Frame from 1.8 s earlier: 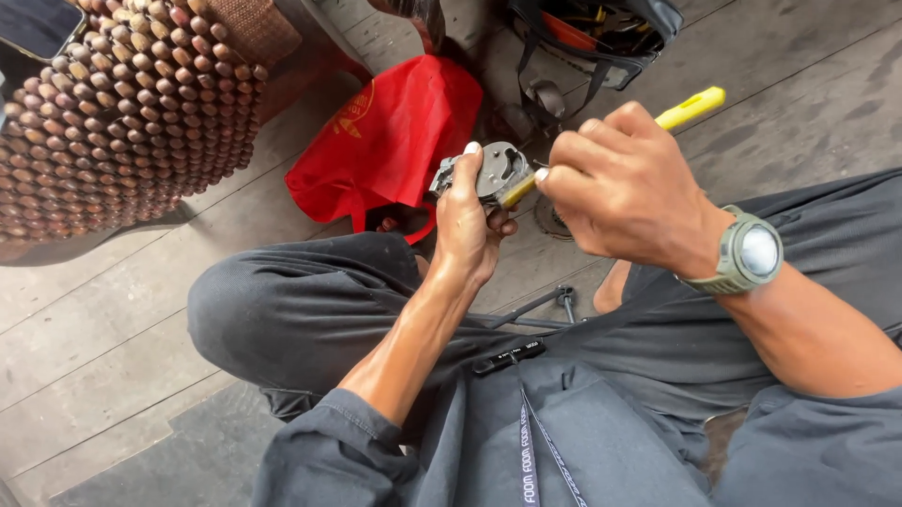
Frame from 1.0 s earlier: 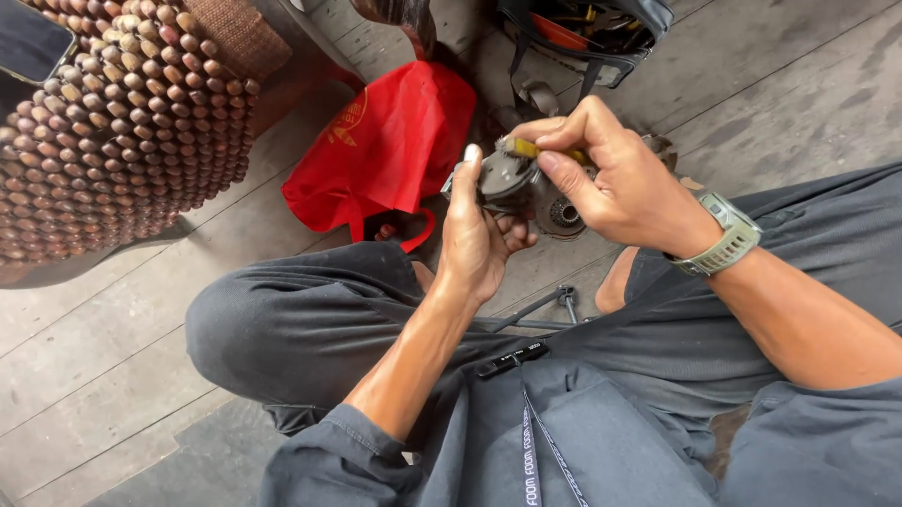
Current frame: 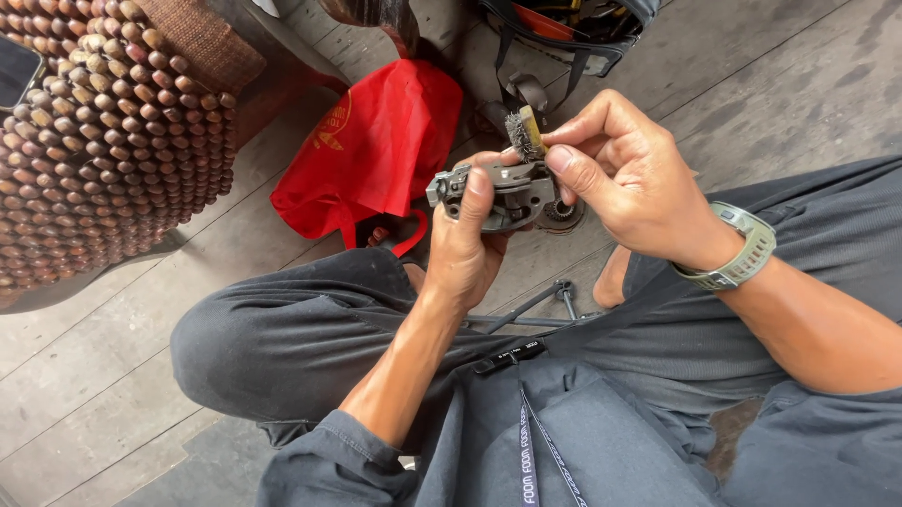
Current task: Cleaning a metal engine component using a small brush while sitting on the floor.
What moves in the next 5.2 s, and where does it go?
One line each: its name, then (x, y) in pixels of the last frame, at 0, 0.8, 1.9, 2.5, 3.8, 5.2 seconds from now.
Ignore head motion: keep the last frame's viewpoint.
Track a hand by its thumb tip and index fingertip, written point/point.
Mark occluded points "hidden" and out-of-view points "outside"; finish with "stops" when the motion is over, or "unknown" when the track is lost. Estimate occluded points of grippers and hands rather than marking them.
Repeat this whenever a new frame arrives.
grey metal engine component: (502, 196) (498, 204) (487, 186) (477, 192) (463, 202) (463, 201)
small yellow-handled brush: (541, 139) (619, 128) (609, 155) (637, 112) (577, 137) (573, 145)
left hand: (477, 176)/(507, 161) (456, 160)/(523, 182) (476, 174)/(470, 159) (452, 181)/(467, 160) (427, 184)/(463, 168) (433, 202)/(465, 151)
right hand: (556, 164)/(564, 150) (582, 161)/(590, 144) (562, 189)/(568, 185) (603, 145)/(610, 135) (565, 176)/(573, 165) (572, 157)/(582, 144)

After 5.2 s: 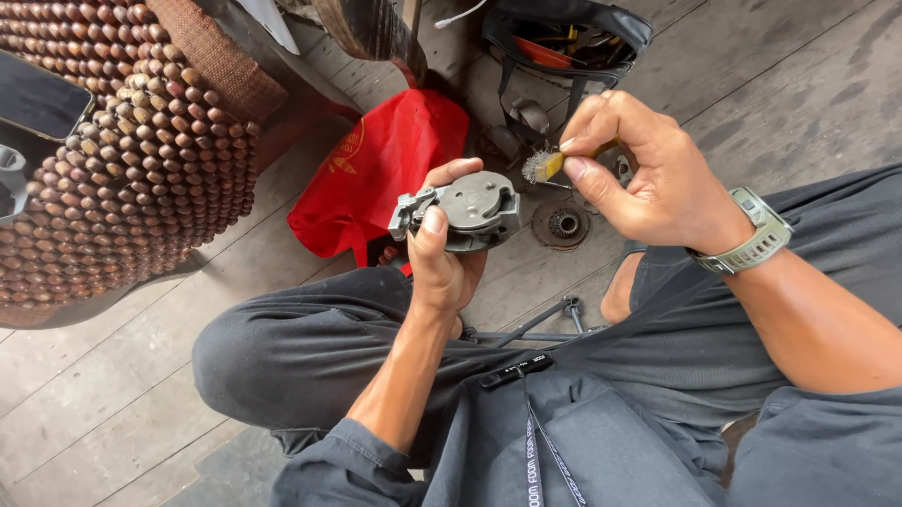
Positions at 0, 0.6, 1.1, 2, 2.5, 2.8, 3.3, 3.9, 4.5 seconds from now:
grey metal engine component: (468, 211) (464, 218) (484, 209) (497, 207) (496, 207) (499, 207) (498, 209) (507, 214) (492, 201)
small yellow-handled brush: (575, 156) (585, 157) (577, 160) (569, 165) (570, 167) (569, 168) (574, 171) (565, 181) (567, 152)
left hand: (439, 212)/(471, 163) (407, 205)/(486, 163) (437, 190)/(483, 171) (443, 195)/(501, 160) (439, 195)/(498, 159) (444, 201)/(498, 158) (460, 212)/(485, 155) (496, 200)/(490, 187) (519, 214)/(486, 165)
right hand: (574, 169)/(584, 155) (561, 185)/(569, 174) (568, 174)/(576, 162) (551, 198)/(558, 160) (556, 194)/(561, 165) (558, 198)/(560, 165) (557, 211)/(567, 174) (561, 210)/(563, 176) (563, 174)/(570, 145)

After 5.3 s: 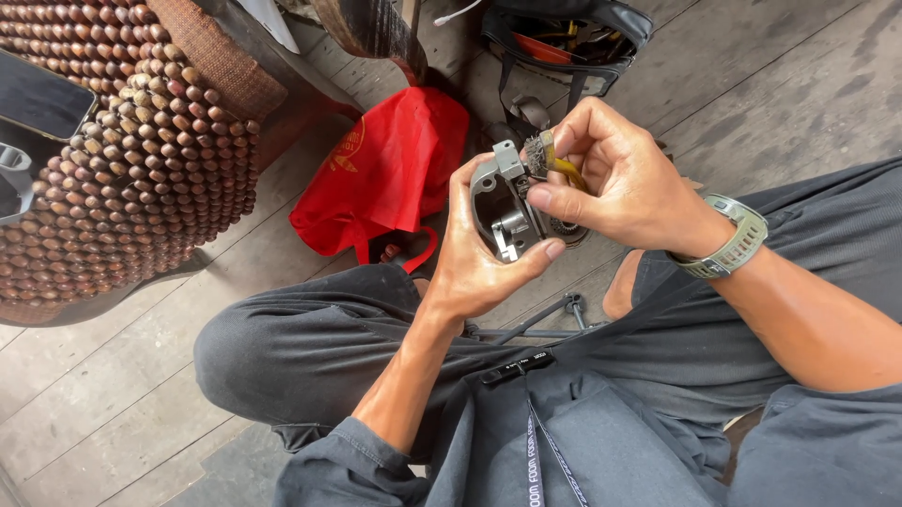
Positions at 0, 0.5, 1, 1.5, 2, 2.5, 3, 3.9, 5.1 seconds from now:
grey metal engine component: (506, 204) (502, 202) (502, 202) (500, 204) (498, 208) (499, 210) (490, 212) (489, 226) (477, 211)
small yellow-handled brush: (561, 165) (565, 165) (562, 168) (564, 164) (560, 171) (564, 169) (561, 167) (551, 203) (579, 139)
left hand: (554, 253)/(500, 157) (544, 239)/(498, 159) (561, 263)/(488, 161) (556, 252)/(489, 160) (551, 253)/(487, 165) (552, 256)/(487, 164) (499, 222)/(481, 169) (490, 241)/(492, 183) (492, 231)/(465, 177)
right hand: (545, 204)/(567, 158) (546, 201)/(572, 158) (541, 201)/(564, 162) (545, 192)/(567, 159) (542, 206)/(556, 170) (542, 207)/(558, 166) (559, 186)/(556, 160) (549, 201)/(547, 204) (581, 160)/(581, 139)

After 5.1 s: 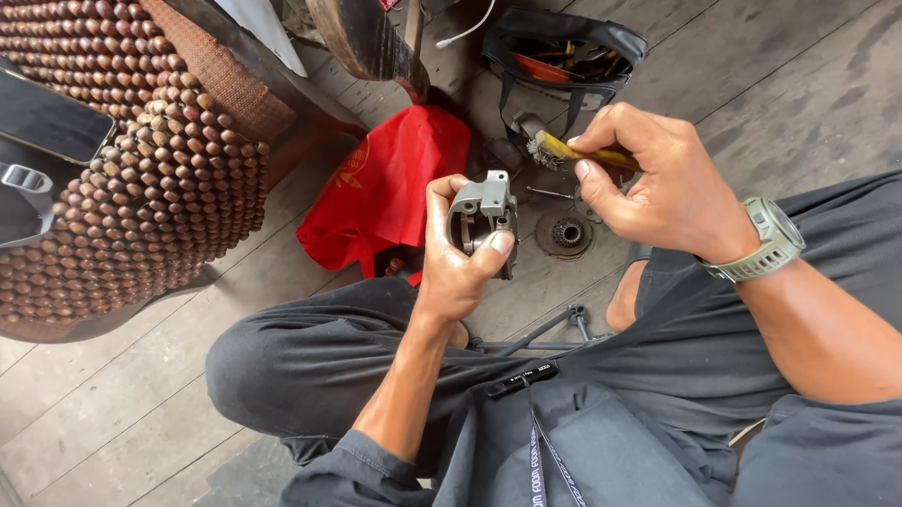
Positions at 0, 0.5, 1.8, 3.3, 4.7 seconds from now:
grey metal engine component: (485, 223) (490, 217) (483, 232) (502, 223) (506, 225)
small yellow-handled brush: (585, 154) (578, 169) (576, 175) (567, 214) (657, 124)
left hand: (499, 241)/(473, 189) (514, 235)/(481, 185) (452, 201)/(524, 194) (480, 206)/(506, 174) (487, 214)/(512, 179)
right hand: (587, 173)/(587, 153) (582, 188)/(577, 168) (568, 186)/(559, 167) (567, 210)/(554, 201) (595, 139)/(602, 147)

